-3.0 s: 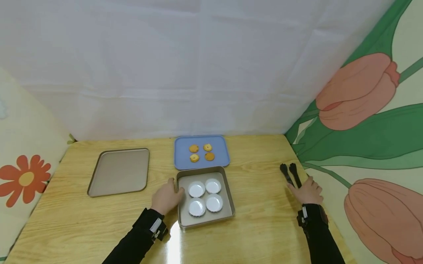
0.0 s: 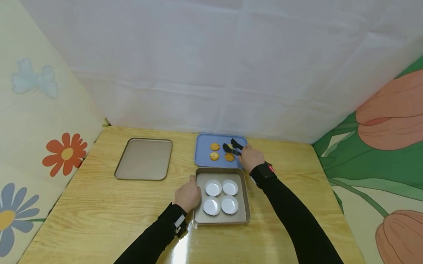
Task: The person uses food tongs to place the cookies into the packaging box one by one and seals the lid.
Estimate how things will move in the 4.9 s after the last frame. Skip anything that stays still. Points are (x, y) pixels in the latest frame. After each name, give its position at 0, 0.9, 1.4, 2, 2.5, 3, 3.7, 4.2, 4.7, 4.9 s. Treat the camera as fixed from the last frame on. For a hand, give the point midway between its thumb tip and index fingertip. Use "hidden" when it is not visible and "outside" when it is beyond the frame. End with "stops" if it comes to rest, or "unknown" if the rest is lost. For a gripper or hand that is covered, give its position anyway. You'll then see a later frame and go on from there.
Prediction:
black food tongs: (241, 151) (241, 151) (249, 155) (252, 193) (250, 194) (249, 194) (250, 192) (249, 157) (244, 158) (244, 158)
pale yellow swirl cookie: (230, 147) (231, 144) (235, 145) (233, 181) (232, 184) (230, 185) (228, 188) stops
right hand: (237, 153) (238, 155) (246, 158) (247, 194) (246, 197) (245, 195) (245, 191) (246, 159) (241, 159) (241, 159)

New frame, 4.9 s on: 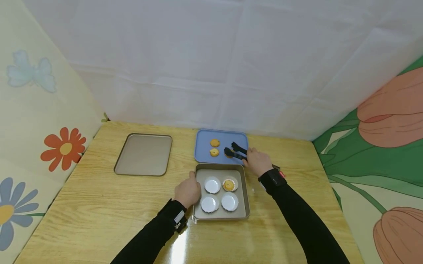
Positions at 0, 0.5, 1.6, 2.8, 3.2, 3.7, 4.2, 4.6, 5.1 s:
black food tongs: (245, 155) (244, 155) (243, 156) (255, 198) (254, 208) (254, 208) (254, 209) (254, 208) (245, 167)
round golden brown cookie: (230, 153) (230, 153) (231, 150) (233, 185) (231, 198) (231, 198) stops
right hand: (241, 155) (241, 155) (240, 160) (251, 199) (249, 211) (247, 210) (247, 209) (247, 209) (239, 167)

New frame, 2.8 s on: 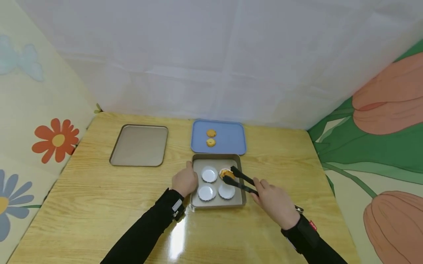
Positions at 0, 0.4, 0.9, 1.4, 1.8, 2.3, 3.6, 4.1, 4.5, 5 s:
black food tongs: (252, 187) (250, 197) (251, 197) (250, 198) (250, 197) (241, 157) (222, 134) stops
round golden brown cookie: (229, 175) (228, 188) (227, 188) stops
right hand: (247, 188) (245, 200) (244, 199) (243, 198) (243, 198) (235, 158) (219, 139) stops

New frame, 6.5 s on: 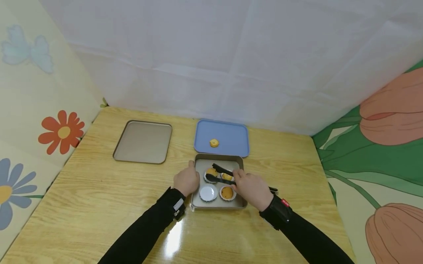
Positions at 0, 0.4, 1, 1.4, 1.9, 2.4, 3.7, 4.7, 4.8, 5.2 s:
black food tongs: (232, 178) (231, 178) (232, 178) (235, 164) (232, 140) (228, 143) (228, 143) (229, 142) (230, 142) (233, 141)
pale yellow swirl cookie: (214, 143) (214, 143) (214, 143) (214, 143) (214, 143) (214, 143) (216, 141) (217, 138) (217, 138) (219, 134)
right hand: (228, 180) (226, 179) (227, 178) (230, 164) (226, 141) (224, 145) (225, 148) (225, 149) (226, 149) (228, 144)

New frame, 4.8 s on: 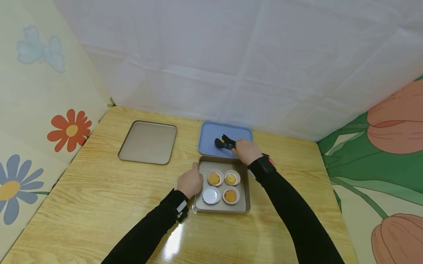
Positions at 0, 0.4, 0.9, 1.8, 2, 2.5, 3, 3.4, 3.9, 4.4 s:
black food tongs: (234, 145) (237, 144) (242, 146) (245, 187) (242, 195) (236, 200) (237, 199) (237, 199) (237, 198) (243, 190)
pale yellow swirl cookie: (222, 141) (223, 136) (223, 134) (220, 174) (217, 184) (214, 192) (214, 191) (214, 192) (212, 195) (212, 195)
right hand: (230, 151) (233, 147) (237, 149) (239, 189) (236, 196) (230, 202) (231, 201) (231, 200) (231, 200) (238, 192)

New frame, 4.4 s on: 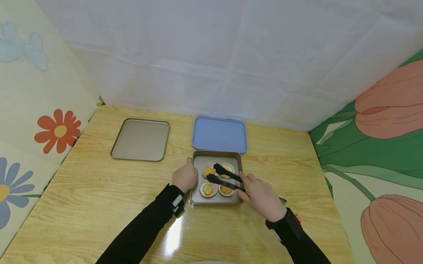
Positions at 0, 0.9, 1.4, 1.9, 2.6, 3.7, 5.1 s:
black food tongs: (237, 183) (293, 156) (315, 166) (317, 176) (316, 187) (314, 189) (312, 190)
right hand: (233, 184) (290, 158) (314, 169) (314, 180) (314, 192) (312, 194) (309, 196)

